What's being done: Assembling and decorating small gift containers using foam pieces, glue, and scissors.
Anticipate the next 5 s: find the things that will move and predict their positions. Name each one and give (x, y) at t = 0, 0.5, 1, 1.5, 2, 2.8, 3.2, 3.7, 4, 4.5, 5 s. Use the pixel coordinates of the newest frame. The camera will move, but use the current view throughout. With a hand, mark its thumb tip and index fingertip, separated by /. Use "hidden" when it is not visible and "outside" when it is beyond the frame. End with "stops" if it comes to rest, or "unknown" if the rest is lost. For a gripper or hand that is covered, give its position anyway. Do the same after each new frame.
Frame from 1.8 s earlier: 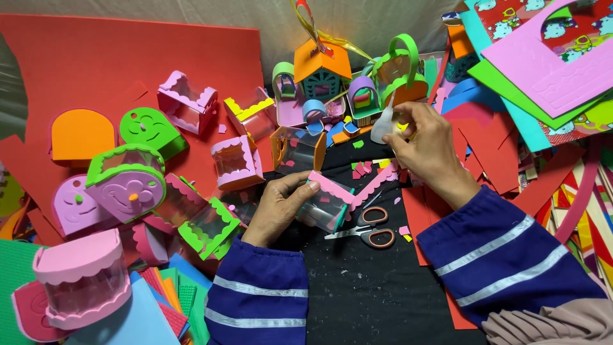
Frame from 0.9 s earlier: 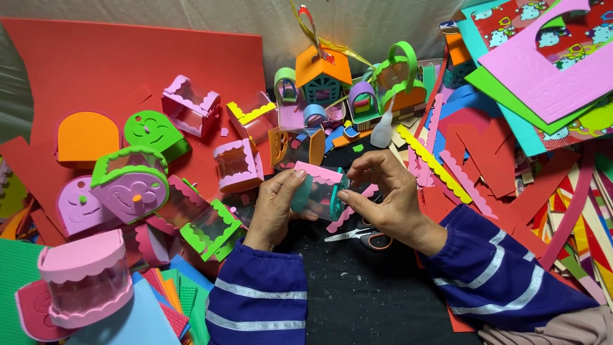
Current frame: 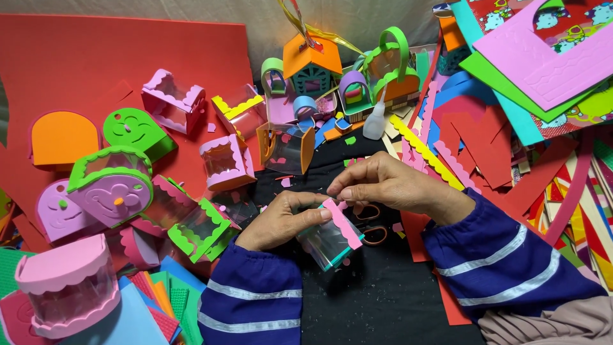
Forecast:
teal and clear gift container: (329, 239) (328, 252) (328, 260) (329, 260) (328, 222) (336, 202) (338, 204) (339, 206) (339, 206) (339, 199) (333, 204)
short pink scalloped foam strip: (342, 223) (343, 239) (343, 254) (344, 255) (336, 205) (336, 179) (339, 180) (341, 182) (341, 182) (344, 179) (351, 192)
left hand: (333, 212)/(344, 202) (337, 228)/(340, 228) (337, 240)/(338, 239) (340, 240)/(337, 239) (324, 196)/(332, 191) (329, 179)/(328, 171) (334, 184)/(332, 172) (337, 185)/(335, 174) (338, 186)/(335, 174) (344, 198)/(336, 166) (332, 196)/(336, 182)
right hand: (343, 196)/(332, 197) (341, 219)/(322, 217) (342, 231)/(328, 229) (342, 231)/(332, 226) (358, 200)/(361, 202) (346, 178)/(342, 167) (356, 181)/(347, 169) (360, 182)/(348, 170) (359, 182)/(347, 169) (362, 181)/(352, 168) (377, 163)/(383, 149)

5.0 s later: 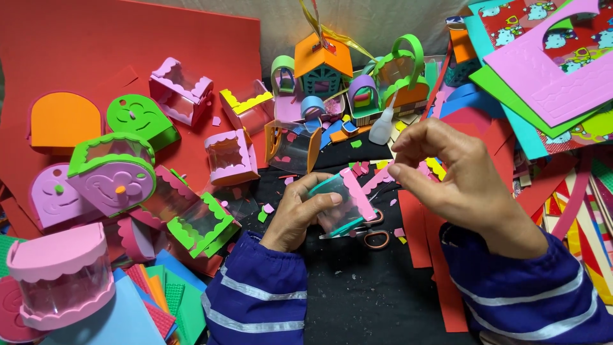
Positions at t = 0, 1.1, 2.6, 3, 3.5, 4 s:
teal and clear gift container: (339, 205) (325, 212) (310, 190) (309, 188) (323, 185) (338, 190)
short pink scalloped foam strip: (358, 195) (340, 219) (325, 191) (326, 188) (344, 180) (360, 185)
left hand: (339, 197)/(342, 184) (329, 205)/(335, 178) (308, 183)/(313, 159) (310, 180)/(312, 159) (324, 178)/(318, 165) (340, 185)/(330, 167)
right hand: (390, 167)/(397, 153) (369, 199)/(347, 155) (384, 237)/(378, 223) (365, 209)/(366, 203) (364, 171)/(369, 164) (367, 167)/(378, 151)

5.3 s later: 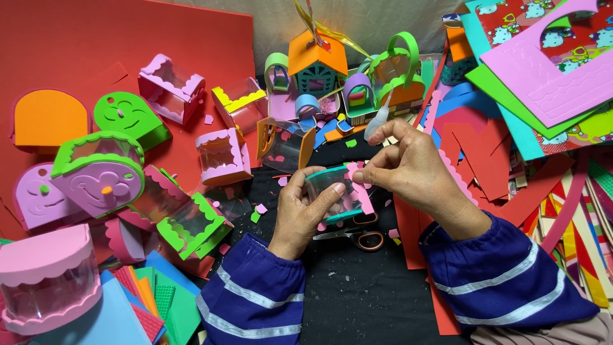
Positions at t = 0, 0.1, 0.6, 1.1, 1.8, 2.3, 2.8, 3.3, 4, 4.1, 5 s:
teal and clear gift container: (336, 195) (336, 195) (336, 195) (337, 195) (340, 197) (340, 197) (341, 199) (334, 195) (321, 216) stops
short pink scalloped foam strip: (360, 189) (360, 189) (360, 189) (362, 193) (366, 197) (367, 196) (367, 194) (356, 188) (340, 221) (340, 221) (332, 213)
left hand: (344, 186)/(329, 169) (343, 187)/(329, 170) (341, 187)/(330, 169) (346, 186)/(333, 170) (349, 188)/(333, 171) (349, 188)/(334, 172) (352, 190)/(336, 174) (340, 188)/(328, 171) (324, 205)/(336, 185) (324, 207)/(335, 186) (321, 201)/(333, 183)
right hand: (354, 179)/(364, 147) (355, 179)/(366, 146) (359, 171)/(369, 142) (353, 183)/(365, 152) (355, 181)/(366, 146) (357, 181)/(367, 145) (358, 179)/(371, 142) (384, 158)/(387, 131) (359, 198)/(346, 155) (359, 201)/(345, 157) (358, 203)/(345, 153)

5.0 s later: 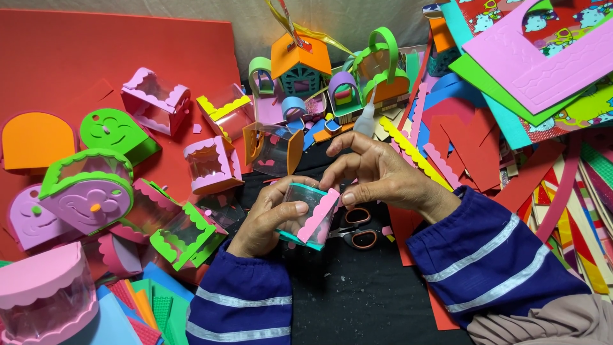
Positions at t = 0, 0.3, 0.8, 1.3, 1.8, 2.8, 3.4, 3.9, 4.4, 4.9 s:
short pink scalloped foam strip: (318, 216) (318, 214) (323, 205) (340, 181) (351, 173) (349, 179) (350, 184) (347, 191) (336, 210) (339, 199)
left hand: (307, 205)/(320, 185) (304, 202)/(317, 183) (305, 212)/(315, 176) (301, 210)/(311, 182) (306, 208)/(308, 202) (304, 206)/(303, 208) (307, 207)/(311, 201) (308, 208)/(312, 201) (302, 205)/(297, 212) (307, 207)/(309, 209)
right hand: (343, 204)/(327, 155) (342, 201)/(329, 153) (343, 192)/(332, 144) (363, 169)/(357, 121) (373, 165)/(366, 116) (370, 169)/(360, 122) (365, 176)/(357, 129) (353, 200)/(338, 153) (349, 202)/(337, 166) (354, 199)/(334, 166)

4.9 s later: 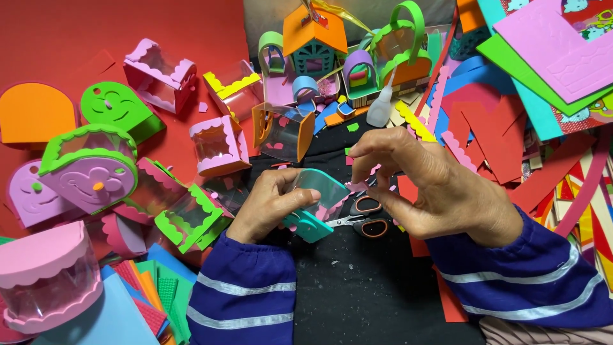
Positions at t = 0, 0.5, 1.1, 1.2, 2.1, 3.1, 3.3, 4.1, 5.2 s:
teal and clear gift container: (314, 204) (313, 203) (313, 202) (312, 202) (314, 201) (317, 192) (311, 179) (292, 161) (305, 163)
short pink scalloped foam strip: (356, 188) hidden hidden hidden hidden (343, 204) (342, 182) (324, 152) (339, 158)
left hand: (318, 194)/(319, 196) (319, 191)/(319, 198) (314, 188)/(302, 202) (315, 189)/(307, 201) (316, 189)/(313, 198) (316, 196)/(312, 150) (319, 189)/(298, 134) (301, 168)/(271, 126) (326, 184)/(281, 133)
right hand: (372, 188)/(354, 152) (359, 204)/(331, 175) (333, 222)/(303, 197) (331, 224)/(301, 197) (331, 223)/(304, 203) (365, 218)/(354, 173) (365, 156)/(358, 135) (340, 164)/(337, 157) (342, 172)/(342, 156)

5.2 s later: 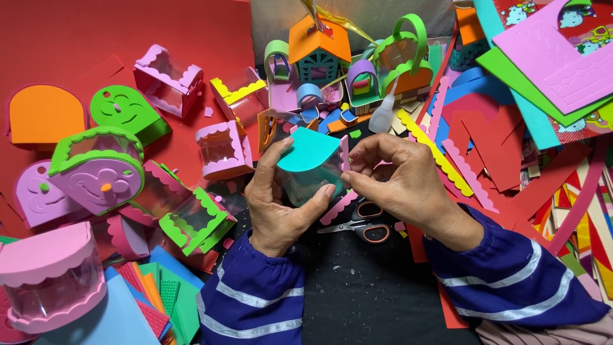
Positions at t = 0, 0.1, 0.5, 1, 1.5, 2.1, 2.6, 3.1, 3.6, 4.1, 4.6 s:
teal and clear gift container: (311, 168) (307, 169) (311, 184) (313, 179) (313, 184) (288, 165) (286, 180) (279, 185) (303, 172) stops
short pink scalloped foam strip: (345, 163) (343, 167) (342, 188) (342, 173) (330, 181) (314, 179) (315, 190) (310, 204) (328, 184) (339, 181) (339, 177)
scissors with black and orange handles: (359, 225) (359, 225) (359, 225) (359, 225) (359, 225) (358, 227) (368, 219) (385, 154) (385, 162) (378, 172) (373, 167)
left hand: (332, 188)/(289, 138) (330, 191)/(287, 139) (310, 189)/(291, 126) (313, 178)/(321, 163) (305, 173)/(322, 164) (245, 166)/(277, 126) (247, 183)/(286, 126) (249, 158)/(304, 132) (332, 198)/(279, 129) (339, 203)/(282, 136) (340, 197)/(279, 134)
right hand: (347, 177)/(347, 161) (353, 175)/(354, 153) (342, 184)/(339, 150) (343, 165)/(354, 127) (323, 215)/(326, 195) (384, 236)/(379, 225) (397, 221)/(371, 205) (398, 175)/(373, 138) (398, 194)/(372, 152) (392, 202)/(365, 161) (384, 181)/(366, 158)

